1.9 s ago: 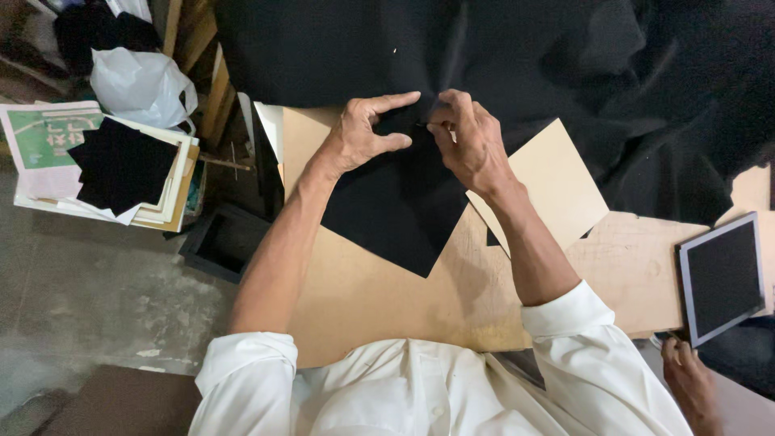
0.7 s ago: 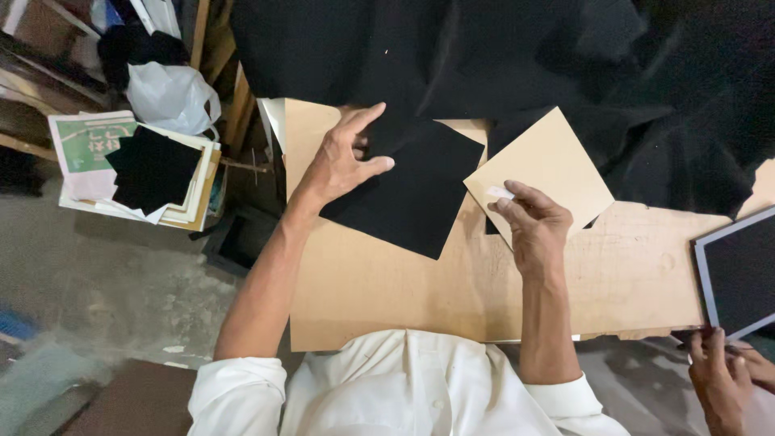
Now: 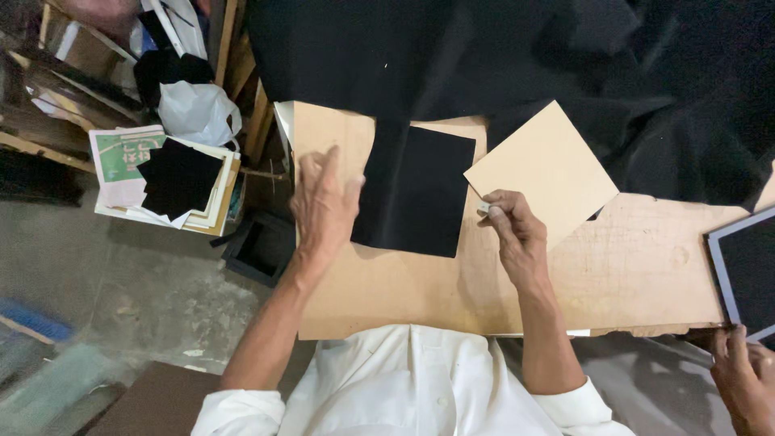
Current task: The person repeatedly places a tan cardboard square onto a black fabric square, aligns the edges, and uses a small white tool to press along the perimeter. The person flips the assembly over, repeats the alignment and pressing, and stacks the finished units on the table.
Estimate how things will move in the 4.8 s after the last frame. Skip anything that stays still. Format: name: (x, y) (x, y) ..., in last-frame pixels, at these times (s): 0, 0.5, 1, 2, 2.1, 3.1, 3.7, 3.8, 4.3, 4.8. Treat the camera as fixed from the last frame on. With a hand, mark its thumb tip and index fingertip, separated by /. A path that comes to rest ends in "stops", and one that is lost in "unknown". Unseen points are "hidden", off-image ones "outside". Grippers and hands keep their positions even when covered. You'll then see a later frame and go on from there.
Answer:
small white blade: (484, 208) (493, 82) (481, 88) (546, 212) (555, 211) (528, 206) (519, 198) (519, 196) (417, 113) (376, 107)
large black fabric sheet: (509, 61) (511, 39) (472, 48) (527, 68) (527, 68) (527, 68) (527, 68) (527, 68) (478, 38) (463, 53)
left hand: (357, 186)/(334, 152) (279, 50)/(250, 63) (232, 32)/(196, 43) (355, 200)/(340, 205) (357, 208)/(344, 217) (428, 261)/(431, 248) (451, 262)/(447, 260) (447, 237)/(438, 229) (386, 144)/(387, 77) (385, 151)/(386, 81)
right hand: (494, 209)/(488, 207) (504, 84)/(500, 84) (489, 89)/(481, 88) (554, 216)/(553, 208) (565, 215)/(566, 207) (530, 218)/(544, 213) (523, 211)/(525, 204) (521, 208)/(522, 201) (433, 123)/(432, 119) (389, 115)/(382, 102)

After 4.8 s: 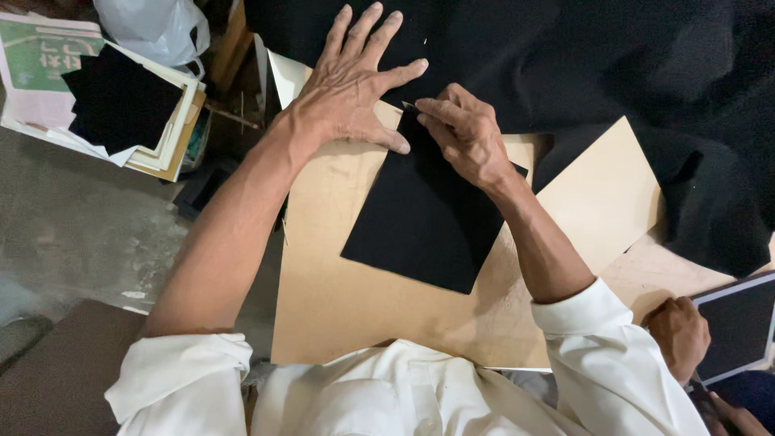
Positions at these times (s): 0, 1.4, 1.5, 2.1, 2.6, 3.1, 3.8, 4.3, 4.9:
small white blade: (409, 105) (411, 112) (417, 116) (456, 127) (512, 249) (558, 281) (568, 294) (575, 303) (601, 255)
large black fabric sheet: (533, 61) (532, 74) (533, 74) (551, 64) (564, 18) stops
black fabric square: (430, 208) (430, 208) (430, 208) (430, 208) (438, 204) (507, 223) outside hidden hidden
left hand: (405, 155)/(424, 67) (400, 154)/(424, 63) (398, 155)/(422, 63) (393, 156)/(421, 58) (408, 192)/(368, 169) (535, 178)/(498, 172) outside (722, 121)/(731, 100) (515, 206)/(511, 169)
right hand: (423, 119)/(419, 101) (432, 120)/(427, 118) (442, 125)/(431, 119) (474, 129)/(476, 135) (506, 258)/(511, 255) (551, 291)/(554, 289) (645, 307)/(639, 298) (580, 300)/(588, 293) (595, 264)/(602, 263)

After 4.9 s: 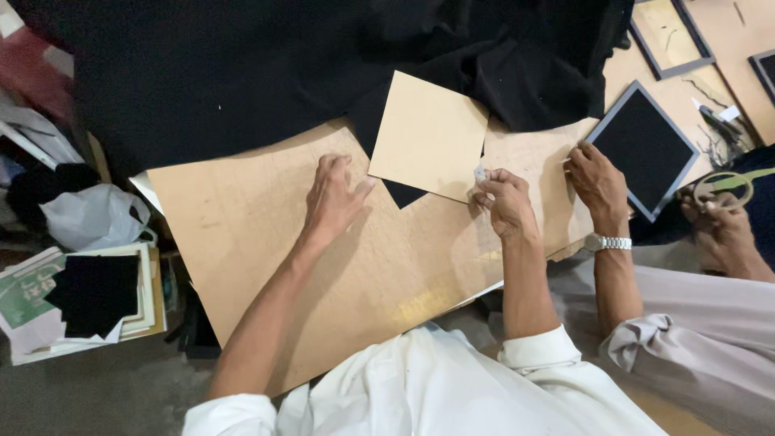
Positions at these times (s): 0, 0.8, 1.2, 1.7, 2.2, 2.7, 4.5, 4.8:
tan cardboard square: (430, 136) (481, 181) (498, 266) (476, 278) (480, 249) (471, 228) (397, 174) (342, 165)
small white blade: (480, 173) (521, 206) (546, 283) (527, 285) (532, 264) (531, 242) (452, 185) (402, 170)
large black fabric sheet: (333, 58) (325, 61) (342, 77) (370, 73) (399, 47) (399, 47) (371, 78) (390, 73)
left hand: (369, 180)/(348, 157) (365, 127)/(346, 91) (348, 155)/(308, 89) (339, 169)/(330, 147) (474, 189)/(465, 178) (493, 248)/(494, 236) (239, 83)/(232, 72) (252, 174)/(247, 162)
right hand: (481, 183)/(485, 178) (516, 215)/(521, 213) (549, 287)/(553, 281) (527, 287)/(530, 282) (528, 274)/(530, 269) (532, 251)/(534, 246) (457, 194)/(460, 194) (408, 173)/(410, 174)

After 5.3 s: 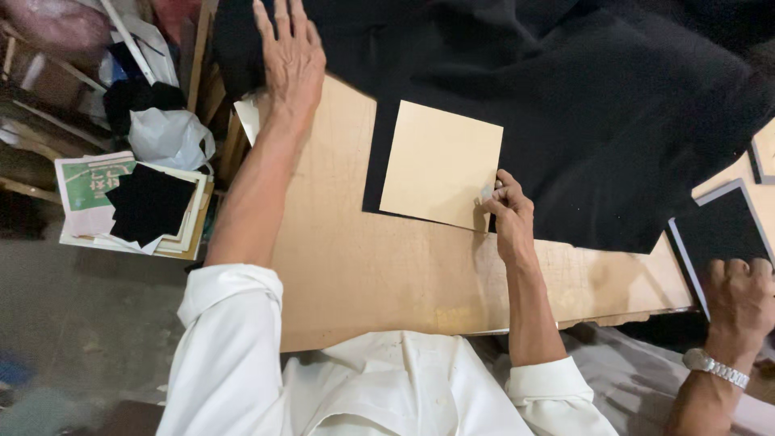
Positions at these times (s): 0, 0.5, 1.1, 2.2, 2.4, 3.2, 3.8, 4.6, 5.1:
tan cardboard square: (441, 166) (435, 165) (426, 161) stops
small white blade: (487, 193) (487, 185) (481, 178) (481, 177) (482, 176) (493, 129) (383, 95) (377, 99) (397, 105)
left hand: (304, 51)/(308, 15) (378, 159)/(378, 160) (369, 157)/(370, 158) (367, 156)/(369, 153) (368, 157)/(371, 154) (457, 200)/(433, 123) (453, 203)/(432, 129) (454, 204)/(430, 127) (456, 203)/(434, 132)
right hand: (486, 204)/(489, 205) (486, 193)/(488, 194) (482, 188)/(485, 187) (481, 187)/(485, 185) (482, 185)/(486, 184) (490, 137)/(491, 134) (399, 98)/(390, 90) (392, 99)/(389, 98) (410, 109)/(412, 106)

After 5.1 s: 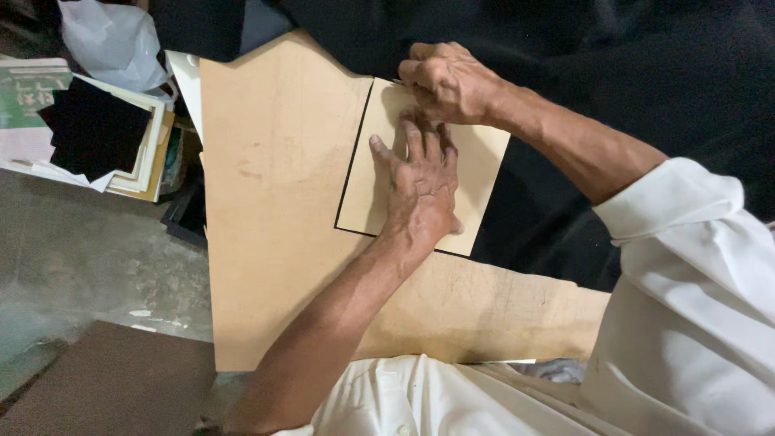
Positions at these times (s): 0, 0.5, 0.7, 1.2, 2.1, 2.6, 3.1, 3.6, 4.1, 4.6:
small white blade: (398, 81) (507, 123) (510, 123) (523, 131) (512, 139) (465, 285) (563, 137) (593, 80) (431, 191) (435, 191)
large black fabric sheet: (557, 79) (557, 79) (557, 79) (557, 79) (557, 79) (557, 79) (558, 89) (589, 58) (583, 42) (553, 26)
left hand: (455, 230)/(443, 130) (463, 233)/(446, 127) (462, 234)/(447, 129) (456, 248)/(489, 147) (442, 252)/(487, 144) (440, 252)/(482, 147) (444, 251)/(485, 147) (445, 248)/(482, 140) (377, 40)/outside outside
right hand: (416, 89)/(420, 85) (530, 130)/(527, 128) (532, 131)/(531, 129) (522, 139)/(521, 135) (512, 150)/(513, 149) (472, 291)/(473, 293) (561, 144)/(576, 124) (594, 81)/(601, 63) (445, 192)/(445, 185) (438, 195)/(439, 185)

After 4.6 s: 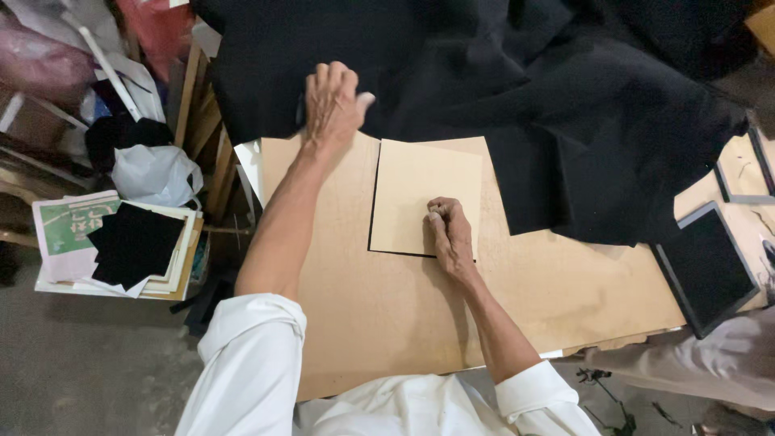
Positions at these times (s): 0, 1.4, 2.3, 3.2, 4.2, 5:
tan cardboard square: (425, 200) (424, 199) (424, 199) (424, 199) (395, 178) (338, 203)
small white blade: (432, 211) (413, 132) (380, 133) (494, 239) hidden (507, 245)
large black fabric sheet: (478, 85) (469, 72) (438, 72) (461, 74) (516, 89) (516, 89)
black fabric square: hidden hidden hidden hidden (455, 224) (556, 141)
left hand: (373, 93)/(356, 75) (392, 110)/(378, 111) (391, 111)/(376, 114) (392, 100)/(376, 98) (342, 200)/(344, 186) (311, 221)/(314, 198)
right hand: (435, 213)/(434, 206) (416, 138)/(415, 131) (397, 138)/(388, 133) (495, 243)/(496, 236) (498, 211)/(504, 198) (595, 96)/(591, 81)

